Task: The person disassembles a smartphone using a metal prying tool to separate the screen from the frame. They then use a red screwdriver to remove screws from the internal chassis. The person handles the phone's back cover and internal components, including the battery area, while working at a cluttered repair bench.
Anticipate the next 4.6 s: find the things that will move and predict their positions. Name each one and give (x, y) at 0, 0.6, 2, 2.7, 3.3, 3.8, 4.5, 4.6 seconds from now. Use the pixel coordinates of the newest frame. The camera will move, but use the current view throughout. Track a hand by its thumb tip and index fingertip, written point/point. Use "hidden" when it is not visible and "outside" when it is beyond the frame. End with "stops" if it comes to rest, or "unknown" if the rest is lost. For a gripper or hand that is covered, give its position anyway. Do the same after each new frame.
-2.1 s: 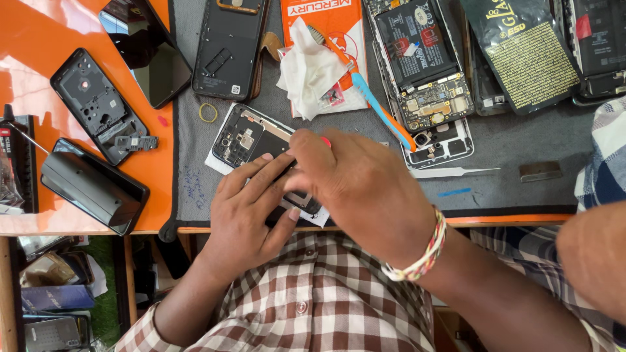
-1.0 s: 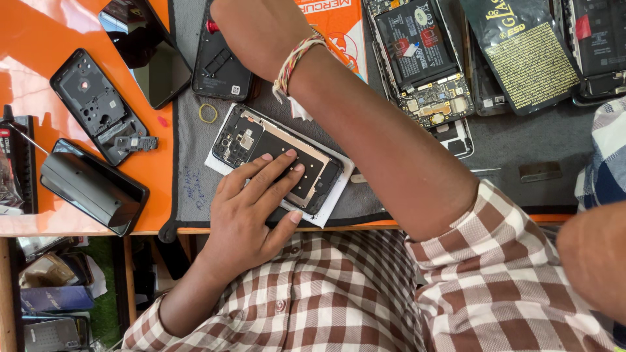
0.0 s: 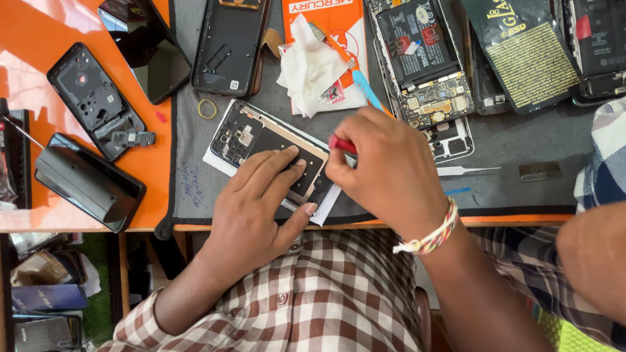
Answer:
red screwdriver: (342, 145) (336, 160) (336, 162) (336, 158) (336, 156) (334, 166) (389, 163) (402, 173)
left hand: (309, 207)/(298, 167) (311, 207)/(300, 170) (312, 198)/(297, 166) (312, 198)/(297, 166) (307, 197)/(301, 163) (302, 196)/(300, 164) (292, 192)/(314, 157) (292, 191)/(317, 155)
right hand: (327, 150)/(338, 144) (332, 165)/(338, 158) (332, 162)/(329, 151) (331, 160)/(331, 151) (330, 160)/(333, 154) (331, 168)/(326, 156) (362, 157)/(358, 151) (388, 169)/(380, 147)

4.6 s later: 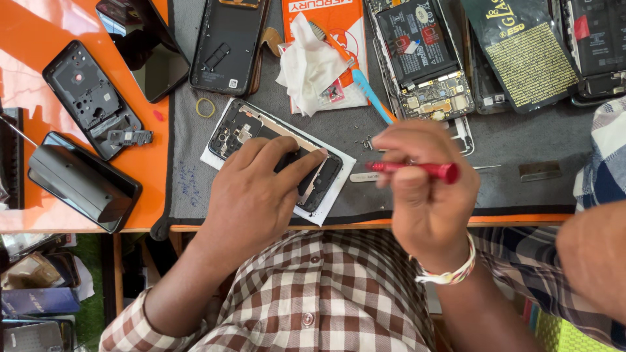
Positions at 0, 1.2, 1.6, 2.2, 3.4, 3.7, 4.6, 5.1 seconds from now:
red screwdriver: (411, 170) (386, 144) hidden hidden hidden hidden (241, 38) (283, 109)
left hand: (295, 189)/(321, 152) (297, 188)/(321, 153) (294, 184)/(309, 153) (286, 187)/(301, 157) (290, 186)/(297, 162) (305, 187)/(298, 158) (315, 194)/(313, 156) (311, 192)/(314, 155)
right hand: (396, 166)/(387, 143) (362, 150)/(413, 115) (340, 160)/(345, 129) (333, 136)/(322, 102) (316, 149)/(311, 120) (331, 139)/(314, 101) (260, 41)/(266, 44) (251, 33)/(257, 30)

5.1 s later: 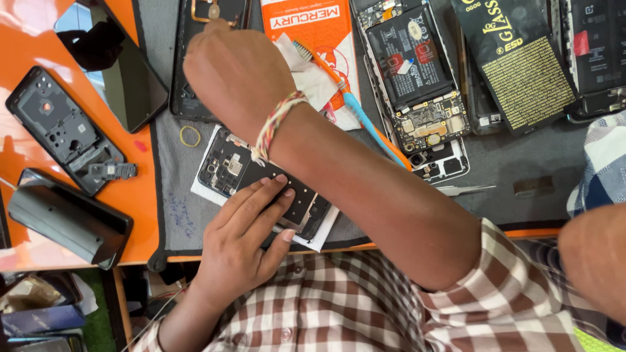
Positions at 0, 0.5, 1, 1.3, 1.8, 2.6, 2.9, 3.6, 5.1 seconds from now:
red screwdriver: (252, 146) (306, 226) (306, 227) (332, 226) (338, 200) (339, 197) (342, 197) (339, 203) hidden
left hand: (288, 228)/(287, 192) (277, 219)/(283, 189) (275, 217)/(280, 190) (280, 233)/(287, 214) (296, 251)/(289, 215) (300, 259)/(288, 213) (302, 260)/(292, 213) (296, 261)/(286, 211) (283, 239)/(276, 205)
right hand: (208, 63)/(214, 58) (302, 227)/(311, 217) (307, 231)/(304, 209) (325, 225)/(324, 202) (322, 208)/(353, 172) (323, 206)/(350, 169) (326, 205)/(353, 169) (325, 212)/(351, 175) (281, 233)/(263, 202)

